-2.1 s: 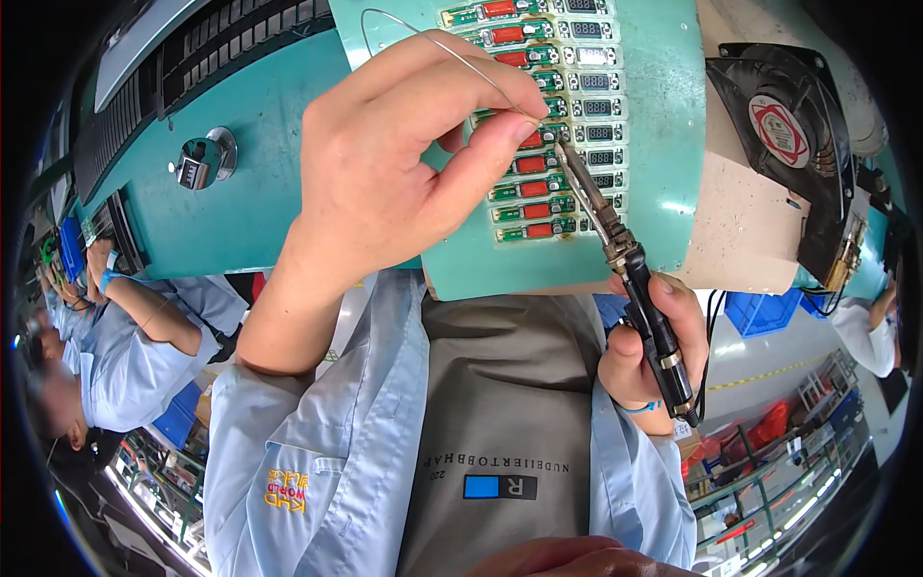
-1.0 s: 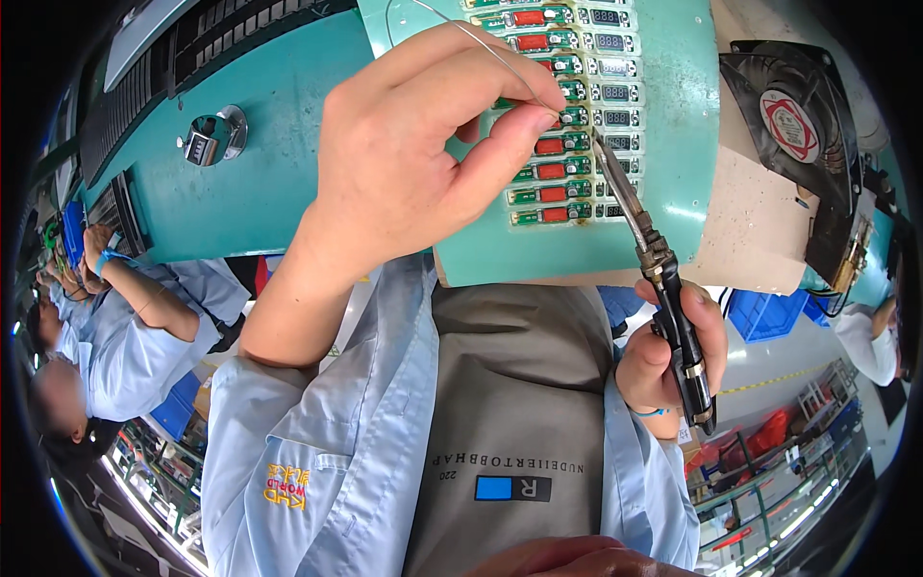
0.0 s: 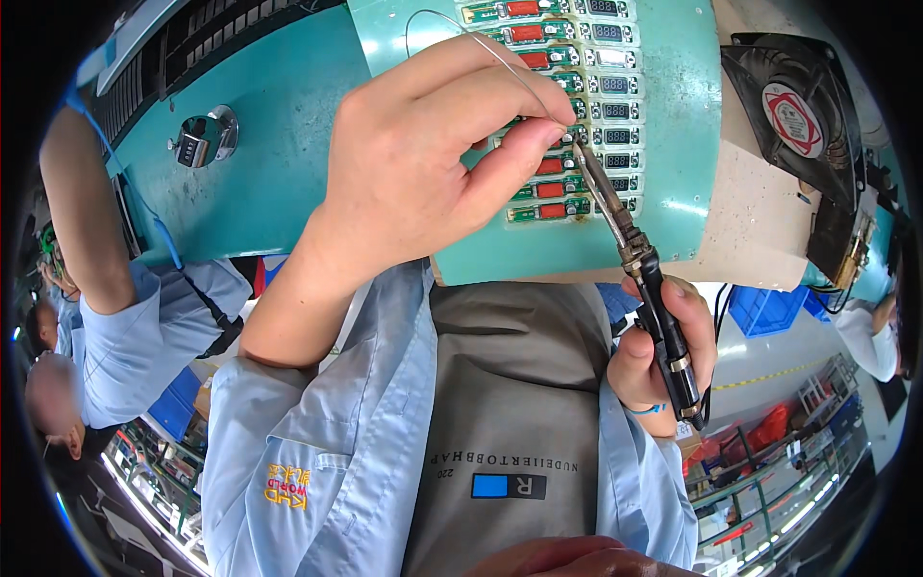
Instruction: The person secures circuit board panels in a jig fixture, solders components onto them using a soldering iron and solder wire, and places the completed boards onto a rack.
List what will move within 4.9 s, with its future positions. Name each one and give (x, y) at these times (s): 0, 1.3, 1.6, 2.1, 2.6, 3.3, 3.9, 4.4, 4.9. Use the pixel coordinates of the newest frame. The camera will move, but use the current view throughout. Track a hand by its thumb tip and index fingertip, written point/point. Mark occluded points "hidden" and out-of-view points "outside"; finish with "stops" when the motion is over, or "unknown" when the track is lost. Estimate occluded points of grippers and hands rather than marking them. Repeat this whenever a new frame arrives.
soldering iron: (643, 268) (635, 290) (636, 290) (646, 291) (655, 292) (638, 293) (636, 294) (671, 314) (682, 312)
solder wire: (487, 48) (484, 94) (484, 98) (491, 102) (479, 114) (497, 117) (500, 117) (469, 128) (525, 342)
left hand: (526, 124)/(555, 117) (522, 157)/(552, 150) (521, 164)/(553, 154) (517, 165)/(556, 154) (522, 163)/(554, 150) (540, 181)/(574, 174) (546, 179)/(577, 173) (520, 175)/(552, 167) (579, 345)/(599, 358)
right hand: (614, 340)/(660, 281) (606, 356)/(654, 309) (606, 353)/(654, 307) unknown

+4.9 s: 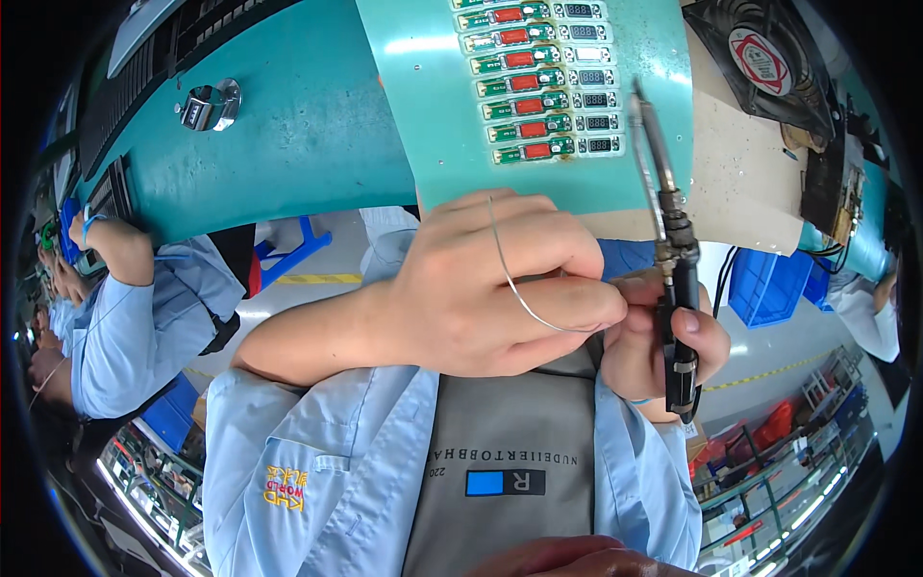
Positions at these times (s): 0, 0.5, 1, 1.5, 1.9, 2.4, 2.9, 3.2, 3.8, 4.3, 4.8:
soldering iron: (678, 248) (669, 262) (706, 247) (719, 255) (728, 261) (637, 271) (618, 261) (617, 256) (614, 251) (614, 250) (675, 274)
solder wire: (513, 288) (551, 246) (482, 124) (517, 126) (457, 136) (461, 102) (478, 98) (478, 101) (486, 102) (487, 104) (461, 112)
left hand: (573, 292)/(594, 301) (589, 301)/(608, 297) (517, 175)/(547, 157) (541, 159)/(563, 147) (509, 163)/(522, 145) (509, 138)/(523, 125) (520, 140)/(539, 128) (525, 142)/(542, 128) (529, 141)/(546, 132) (529, 139)/(547, 131) (514, 146)/(527, 135)
right hand: (625, 326)/(675, 320) (607, 312)/(659, 316) (661, 308)/(702, 289) unknown

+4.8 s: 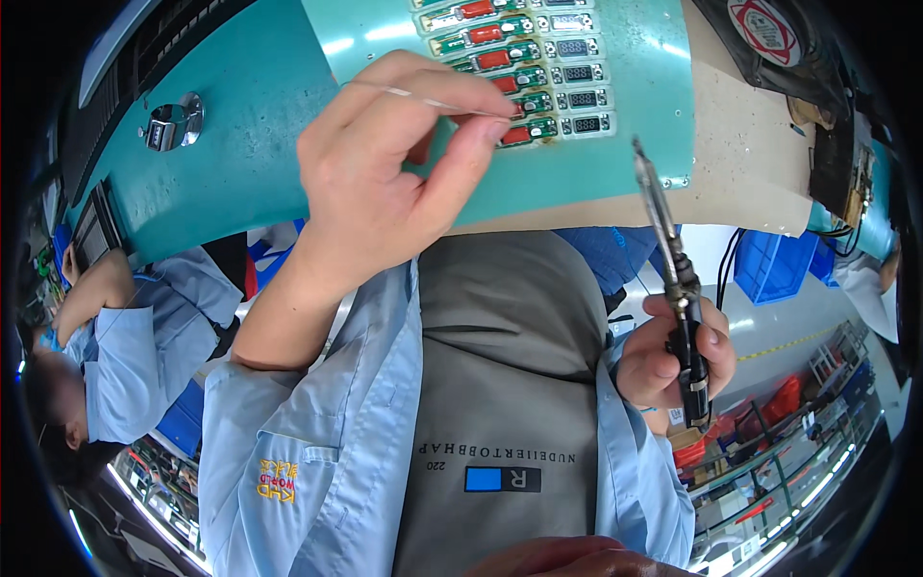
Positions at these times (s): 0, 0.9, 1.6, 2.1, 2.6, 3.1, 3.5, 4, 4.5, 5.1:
soldering iron: (681, 283) (843, 197) (842, 136) stops
solder wire: (430, 101) (390, 151) (433, 129) (466, 129) (151, 173) (166, 117) (161, 149) (336, 99) (336, 78) (340, 285)
green jig fixture with orange lid: (519, 36) (519, 36) (519, 36) (519, 36) (519, 36) (519, 36) (519, 36) (509, 24) (509, 12) (734, 154)
green circuit board panel with red components: (515, 32) (515, 32) (515, 32) (515, 32) (515, 32) (515, 32) (515, 32) (510, 20) (516, 9) hidden
left hand: (493, 133)/(506, 120) (436, 143)/(446, 127) (487, 144)/(495, 132) (506, 171)/(502, 169) (173, 157)/(144, 146) (177, 101)/(185, 85) (170, 146)/(174, 119) (364, 97)/(349, 65) (411, 88)/(383, 49) (468, 298)/(473, 301)
right hand: (639, 363)/(697, 335) (812, 234)/(828, 220) (821, 171)/(807, 119) (789, 201)/(782, 152) (767, 171)/(765, 135) (764, 148)/(760, 117) (743, 159)/(746, 133) (667, 120)/(683, 79) (647, 104)/(649, 56) (700, 178)/(738, 121)

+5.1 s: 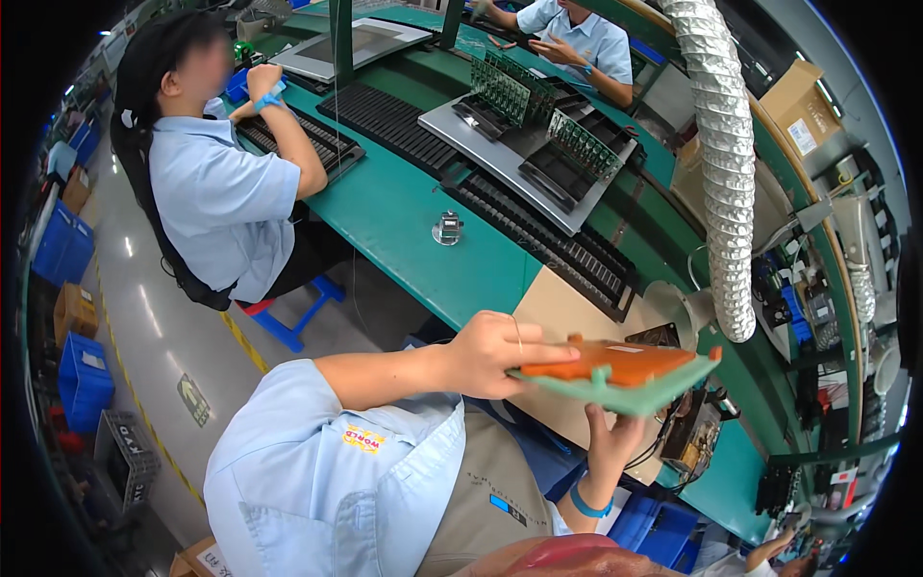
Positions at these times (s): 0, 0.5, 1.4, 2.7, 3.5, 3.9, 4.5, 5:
solder wire: (518, 340) (542, 392) (472, 297) (470, 279) (493, 314) (498, 304) (493, 317) (493, 313)
green jig fixture with orange lid: (613, 371) (570, 385) (544, 369) (558, 320) stops
left hand: (538, 371)/(565, 352) (538, 393)/(567, 389) (494, 340)/(492, 311) (483, 314)/(485, 292) (491, 342)/(499, 325) (495, 335)/(498, 325) (498, 342)/(492, 324) (501, 343)/(489, 325)
right hand: (598, 409)/(621, 388) (634, 455)/(601, 437) (601, 433)/(583, 423) (588, 389)/(595, 376) (558, 383)/(570, 379) (559, 382)/(569, 379) (556, 392)/(562, 379) (534, 378)/(532, 366)

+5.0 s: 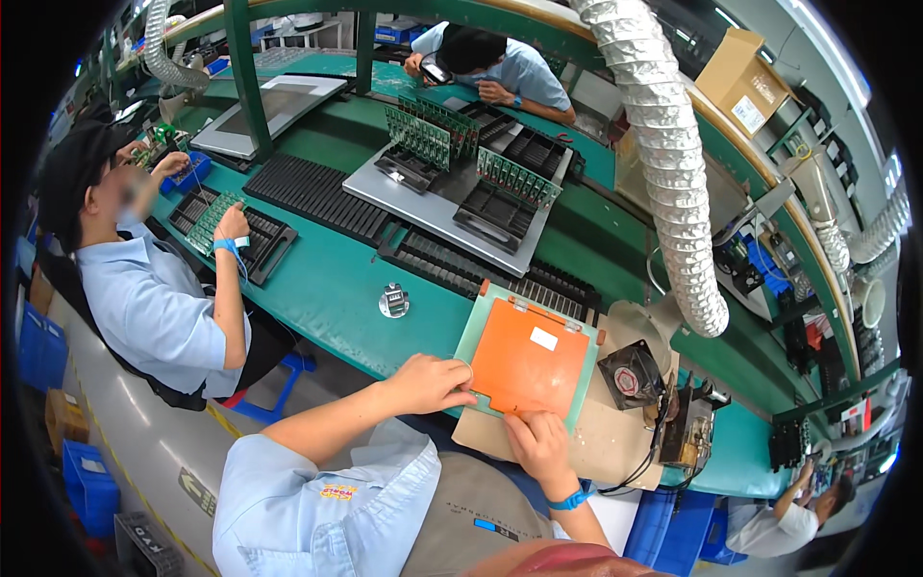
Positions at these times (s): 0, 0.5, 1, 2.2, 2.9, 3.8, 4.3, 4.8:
solder wire: (459, 372) (455, 385) (482, 360) (525, 199) (519, 212) (497, 329) (517, 340) (515, 331)
left hand: (474, 399)/(458, 384) (470, 399)/(474, 389) (493, 359)/(510, 348) (530, 214)/(532, 213) (526, 223)/(522, 227) (501, 383)/(526, 329) (509, 393)/(548, 344) (507, 389)/(553, 346)
right hand: (514, 424)/(508, 415) (541, 422)/(536, 420) (561, 402)/(560, 396) (560, 432)/(568, 411) stops

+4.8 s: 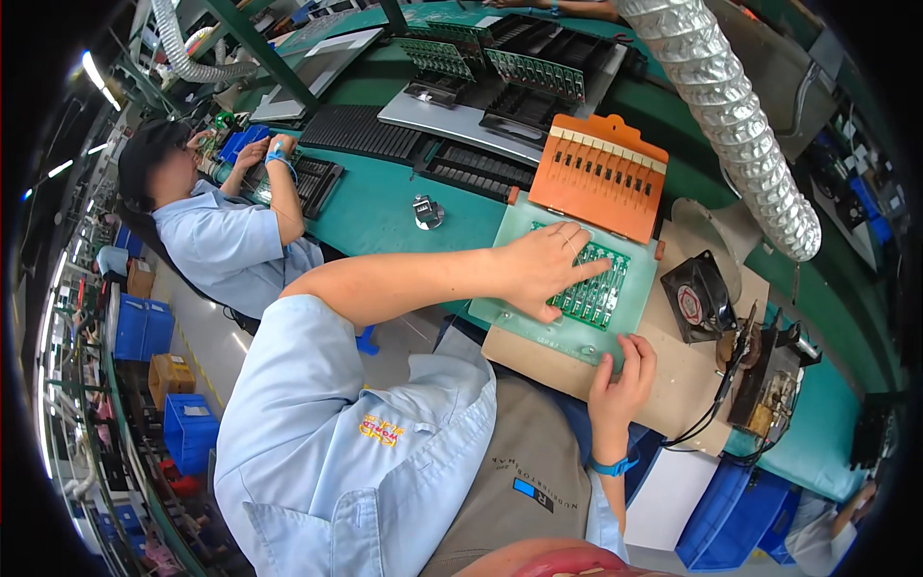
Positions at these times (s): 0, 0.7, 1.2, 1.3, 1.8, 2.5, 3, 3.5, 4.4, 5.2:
solder wire: (560, 238) (564, 216) hidden hidden hidden (403, 187) (412, 206) (410, 215) (392, 201) hidden
green circuit board panel with red components: (574, 280) (578, 269) (439, 152) (406, 143) (378, 121) (398, 68) (435, 62) (437, 61) (433, 65) (438, 59)
left hand: (553, 305)/(603, 257) (559, 293)/(605, 238) (401, 156)/(465, 133) (352, 139)/(430, 119) (329, 117)/(401, 85) (370, 59)/(410, 66) (410, 46)/(428, 71) (421, 41)/(428, 71) (420, 51)/(423, 69) (493, 94)/(495, 83)

